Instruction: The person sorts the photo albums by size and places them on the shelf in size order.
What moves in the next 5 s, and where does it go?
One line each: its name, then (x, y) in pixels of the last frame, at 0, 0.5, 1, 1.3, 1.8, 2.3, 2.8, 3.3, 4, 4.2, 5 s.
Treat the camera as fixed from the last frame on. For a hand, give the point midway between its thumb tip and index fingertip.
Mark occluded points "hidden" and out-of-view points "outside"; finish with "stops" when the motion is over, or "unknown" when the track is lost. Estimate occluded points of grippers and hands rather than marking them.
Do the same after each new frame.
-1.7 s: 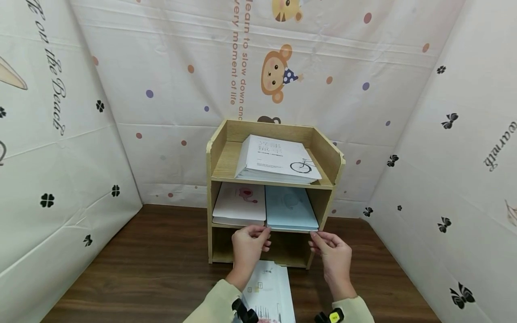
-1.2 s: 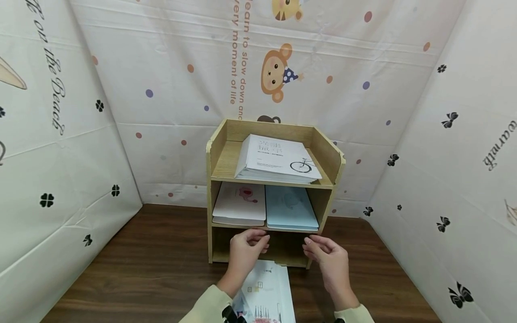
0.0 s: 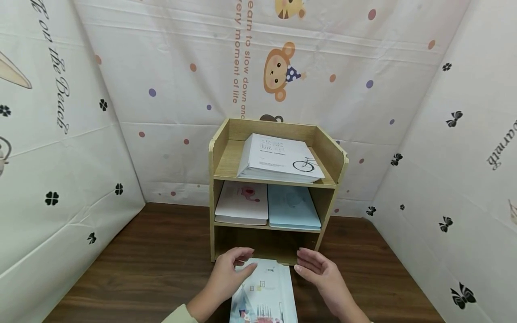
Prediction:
stack of small photo albums with tent illustration: (263, 293) (263, 293) (263, 293) (263, 293) (263, 293) (263, 293) (265, 288) (266, 288) (264, 286) (263, 284) (265, 276)
left hand: (257, 261) (248, 271) (240, 280) (232, 286) (238, 297) (239, 298) (244, 297) (246, 295) (244, 296) (243, 295) (241, 288)
right hand: (300, 261) (299, 271) (301, 283) (301, 288) (302, 289) (301, 290) (297, 294) (296, 297) (285, 300) (284, 301) (290, 298)

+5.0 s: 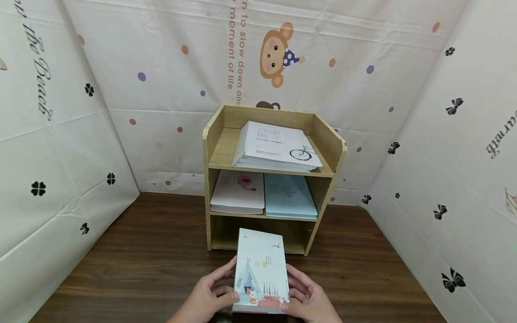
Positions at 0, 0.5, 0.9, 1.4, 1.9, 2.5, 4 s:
stack of small photo albums with tent illustration: (262, 268) (262, 268) (261, 265) (261, 261) (262, 258) (261, 255) (261, 245)
left hand: (238, 278) (238, 281) (239, 279) (242, 273) (243, 270) (243, 268) (243, 260)
right hand: (286, 287) (286, 287) (284, 286) (282, 282) (283, 279) (282, 277) (281, 266)

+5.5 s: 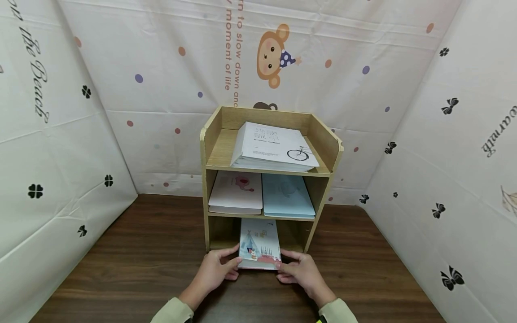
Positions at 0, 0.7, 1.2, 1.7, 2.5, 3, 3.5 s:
stack of small photo albums with tent illustration: (259, 240) (259, 238) (259, 236) (259, 234) (258, 231) (258, 230) hidden
left hand: (242, 255) (242, 251) (241, 248) (241, 245) (240, 243) (240, 241) unknown
right hand: (279, 261) (279, 259) (280, 256) (279, 254) (279, 250) (278, 249) unknown

